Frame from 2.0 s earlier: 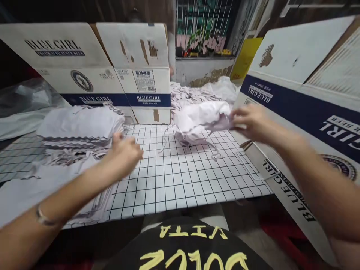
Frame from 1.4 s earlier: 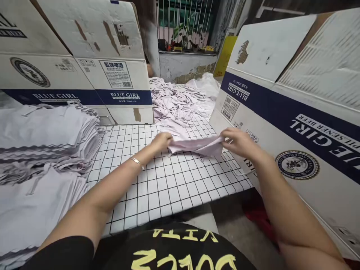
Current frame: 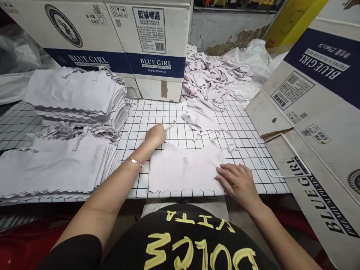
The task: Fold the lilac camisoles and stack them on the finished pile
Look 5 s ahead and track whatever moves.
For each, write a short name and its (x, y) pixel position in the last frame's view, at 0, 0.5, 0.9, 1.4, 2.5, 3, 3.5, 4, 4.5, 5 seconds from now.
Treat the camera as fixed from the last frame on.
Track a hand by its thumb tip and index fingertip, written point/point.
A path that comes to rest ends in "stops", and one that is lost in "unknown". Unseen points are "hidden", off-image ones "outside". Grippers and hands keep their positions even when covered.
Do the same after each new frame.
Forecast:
left hand: (167, 131)/(165, 132) (189, 117)/(193, 120) (183, 139)/(181, 145) (180, 141)/(180, 146) (175, 140)/(176, 145) (173, 138)/(175, 142) (165, 139)/(167, 134) (165, 159)/(164, 159) (167, 159)/(166, 159) (166, 160)/(165, 161)
right hand: (220, 178)/(217, 171) (189, 134)/(193, 116) (195, 134)/(198, 142) (187, 146)/(188, 142) (189, 147)/(191, 140) (220, 166)/(214, 169) (209, 160)/(205, 158) (173, 143)/(180, 144) (169, 151)/(175, 152) (170, 154)/(175, 155)

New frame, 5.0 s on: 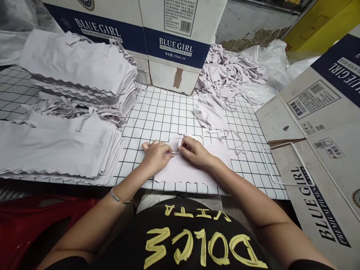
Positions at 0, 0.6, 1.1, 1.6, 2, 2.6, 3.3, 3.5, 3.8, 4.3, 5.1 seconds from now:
left hand: (173, 154)/(172, 155) (175, 153)/(172, 157) (175, 152)/(168, 158) (160, 169)/(153, 161) (213, 132)/(210, 131) (231, 140)/(243, 131) (212, 152)/(205, 151) (204, 159)/(200, 157) (205, 158)/(203, 156) (207, 157)/(204, 159) (207, 158)/(203, 160)
right hand: (180, 148)/(184, 150) (180, 150)/(184, 151) (174, 149)/(178, 151) (235, 171)/(240, 178) (217, 157)/(217, 151) (239, 141)/(234, 138) (245, 153)/(240, 151) (234, 150)/(231, 148) (216, 152)/(215, 149) (213, 156)/(213, 152) (211, 157)/(213, 155)

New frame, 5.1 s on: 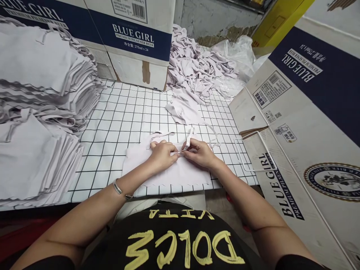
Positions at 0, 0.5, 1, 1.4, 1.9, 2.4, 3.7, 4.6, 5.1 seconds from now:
lilac camisole: (169, 168) (168, 165) (182, 164) (188, 161) (180, 164) outside outside stops
lilac camisole: hidden hidden (188, 109) (188, 109) (188, 109) (188, 109) (185, 107) (167, 132) (163, 146)
left hand: (180, 155)/(177, 158) (130, 161)/(121, 159) (147, 168)/(134, 164) (153, 164)/(147, 171) (146, 174)/(140, 154) unknown
right hand: (183, 154)/(184, 151) (206, 161)/(215, 165) (220, 163)/(221, 169) (226, 161)/(227, 165) (212, 172)/(215, 164) (123, 59)/(121, 61) (185, 118)/(189, 115) (167, 143)/(168, 133) (149, 112)/(149, 111)

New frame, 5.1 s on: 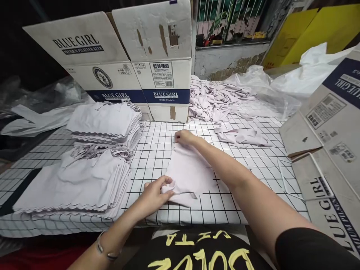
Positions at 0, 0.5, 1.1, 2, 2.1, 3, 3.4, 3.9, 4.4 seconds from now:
lilac camisole: (190, 171) (195, 102) (202, 177) (195, 180) (198, 183) (202, 189) (203, 187) (198, 188) (197, 190)
left hand: (172, 193)/(171, 184) (144, 100)/(139, 110) (173, 192)/(169, 196) (169, 194)/(171, 184) (165, 198)/(171, 186) (175, 144)/(179, 141) (179, 135)/(180, 134) (174, 131)/(182, 128) (165, 186)/(168, 181)
right hand: (176, 142)/(176, 141) (242, 80)/(243, 83) (241, 200)/(242, 194) (229, 191)/(234, 198) (239, 189)/(244, 197) (171, 208)/(164, 185) (174, 199)/(167, 182) (182, 144)/(183, 144) (183, 150)/(184, 147)

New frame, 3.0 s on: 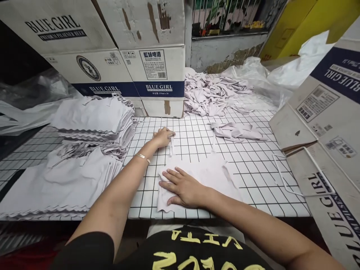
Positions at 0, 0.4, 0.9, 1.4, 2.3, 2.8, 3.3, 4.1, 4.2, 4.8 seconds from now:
lilac camisole: (198, 184) (198, 180) (194, 183) (192, 184) (182, 184) (180, 183) (181, 181) stops
left hand: (170, 138)/(175, 136) (174, 130)/(175, 129) (169, 125)/(177, 121) (160, 182)/(163, 177) (167, 140)/(176, 139) (164, 136)/(173, 140) (168, 172)/(165, 171) (169, 170)/(166, 172) (169, 170)/(166, 173) (163, 190)/(163, 176)
right hand: (166, 204)/(158, 181) (169, 195)/(162, 178) (178, 139)/(178, 139) (179, 145)/(180, 142) (177, 145)/(173, 150) (171, 175)/(171, 175) (174, 156)/(177, 152) (169, 169)/(171, 165) (168, 170)/(170, 166) (194, 180)/(192, 168)

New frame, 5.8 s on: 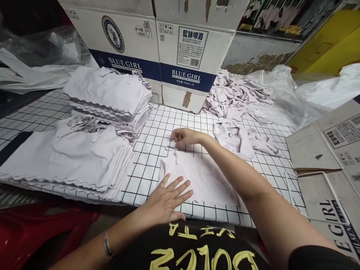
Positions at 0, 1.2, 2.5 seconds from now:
right hand: (177, 146)/(172, 141) (178, 141)/(176, 140) (184, 133)/(183, 129)

